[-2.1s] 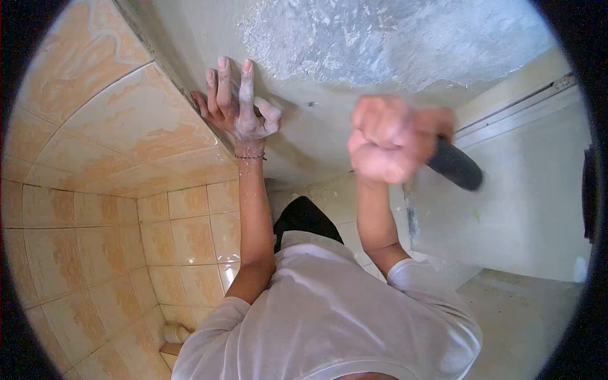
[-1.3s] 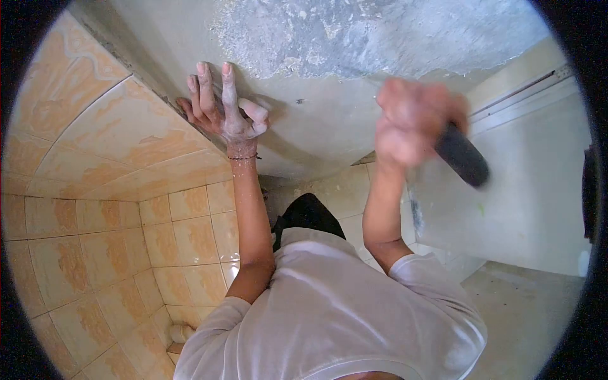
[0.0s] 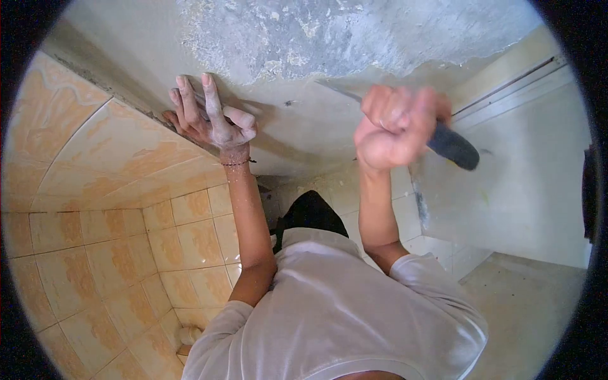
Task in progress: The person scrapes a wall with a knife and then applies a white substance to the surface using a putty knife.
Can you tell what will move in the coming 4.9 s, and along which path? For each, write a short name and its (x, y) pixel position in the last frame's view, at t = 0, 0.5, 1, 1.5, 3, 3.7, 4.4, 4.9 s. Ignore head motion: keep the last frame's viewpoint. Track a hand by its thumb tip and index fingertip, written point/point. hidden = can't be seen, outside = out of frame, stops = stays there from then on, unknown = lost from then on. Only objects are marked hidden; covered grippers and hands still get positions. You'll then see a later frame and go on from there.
putty knife with black and yellow handle: (437, 139) (353, 112) (353, 104) (312, 87) (302, 97) (265, 76) (328, 92) (323, 90)
left hand: (237, 110)/(211, 73) (257, 126)/(205, 78) (234, 113)/(203, 79) (235, 114)/(202, 85) unknown
right hand: (418, 94)/(415, 107) (348, 119)/(366, 86) (476, 113)/(436, 121) (465, 109)/(399, 138) (453, 136)/(379, 155) (397, 73)/(362, 105) (355, 109)/(374, 78) (362, 98)/(328, 67)

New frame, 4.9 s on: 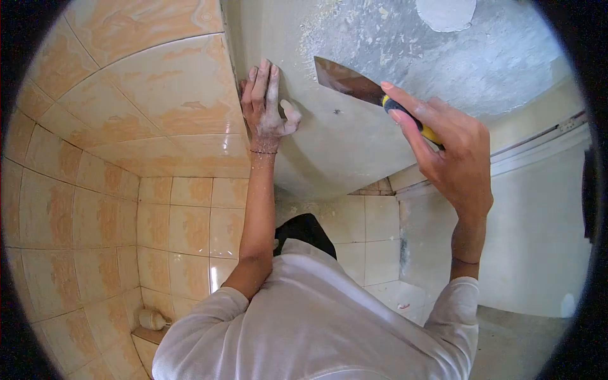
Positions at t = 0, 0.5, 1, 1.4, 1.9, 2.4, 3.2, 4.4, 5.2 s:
putty knife with black and yellow handle: (386, 101) (381, 93) (357, 98) (369, 111) (356, 97) (344, 95) (338, 88) (341, 74) (349, 76)
right hand: (409, 115)/(396, 86) (404, 105)/(387, 78) (363, 114)/(366, 96) (372, 123)/(369, 127) (356, 112)/(357, 114) (343, 111)/(340, 117) (346, 108)/(345, 70) (353, 89)/(351, 51) (362, 88)/(361, 51)

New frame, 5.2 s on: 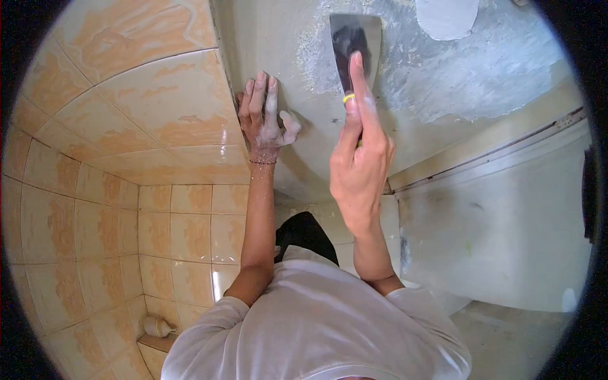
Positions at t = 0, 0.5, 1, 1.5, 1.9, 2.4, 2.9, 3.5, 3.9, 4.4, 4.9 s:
putty knife with black and yellow handle: (349, 91) (354, 90) (353, 92) (354, 88) (347, 71) (337, 87) (340, 93) (351, 96) (346, 86) (346, 77) (351, 86)
right hand: (362, 103)/(360, 64) (367, 105)/(365, 67) (365, 107)/(366, 69) (366, 102)/(368, 63) (361, 85)/(361, 46) (350, 103)/(348, 65) (352, 106)/(351, 69) (361, 109)/(360, 70) (360, 108)/(357, 74) (359, 100)/(357, 60) (366, 105)/(363, 68)

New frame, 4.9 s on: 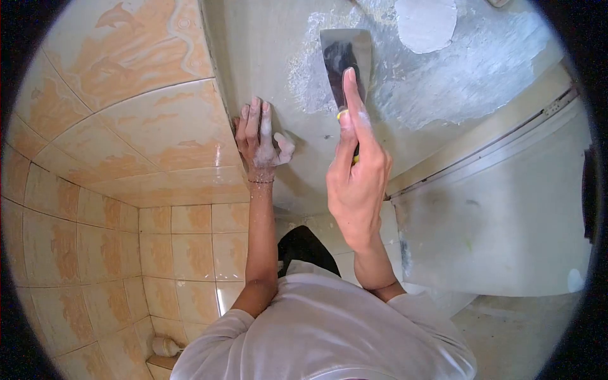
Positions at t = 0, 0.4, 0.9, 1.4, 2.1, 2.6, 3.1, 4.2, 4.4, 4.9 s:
putty knife with black and yellow handle: (341, 107) (346, 114) (344, 111) (343, 105) (343, 106) (342, 108) (341, 102) (373, 155) (378, 158) (415, 154)
right hand: (356, 125)/(351, 89) (353, 129)/(362, 87) (357, 124)/(354, 90) (354, 117)/(353, 83) (348, 124)/(360, 82) (350, 123)/(353, 91) (349, 120)/(345, 90) (369, 176)/(378, 153) (377, 176)/(402, 161) (419, 173)/(447, 153)

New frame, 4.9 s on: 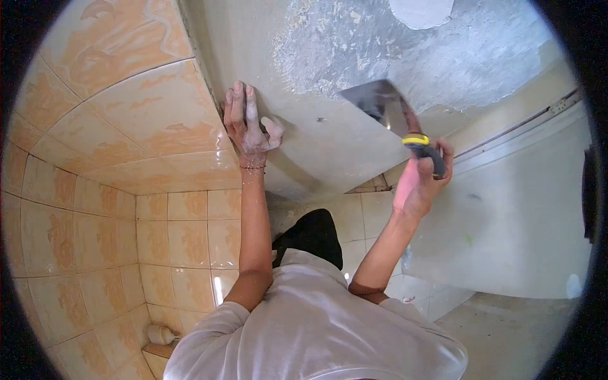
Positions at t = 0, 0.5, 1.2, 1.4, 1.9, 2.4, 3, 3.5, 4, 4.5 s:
putty knife with black and yellow handle: (413, 138) (394, 116) (385, 137) (379, 143) (392, 130) (399, 150) (381, 130) (397, 137) (402, 136) (409, 150)
right hand: (417, 158)/(448, 139) (409, 107)/(405, 102) (345, 115)/(373, 117) (341, 122)/(369, 123) (364, 113)/(383, 112) (346, 134)/(365, 140) (348, 102)/(353, 127) (350, 111)/(366, 127) (383, 103)/(380, 126) (363, 123)/(376, 134)

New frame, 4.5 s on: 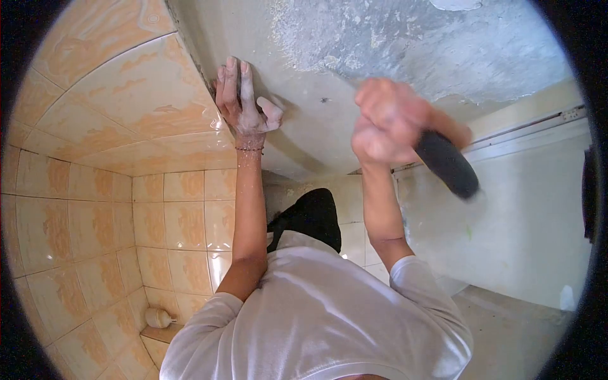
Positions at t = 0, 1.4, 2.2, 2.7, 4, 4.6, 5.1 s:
putty knife with black and yellow handle: (428, 146) (402, 105) (437, 115) (439, 115) (429, 121) (454, 146) (441, 132)
left hand: (266, 96)/(245, 61) (276, 101)/(242, 65) (280, 102)/(245, 63) (268, 98)/(245, 62) (268, 97)/(246, 63) stops
right hand: (376, 110)/(390, 124) (382, 65)/(398, 84) (420, 73)/(436, 87) (431, 70)/(436, 91) (428, 77)/(442, 87) (424, 88)/(453, 101) (432, 90)/(440, 105)

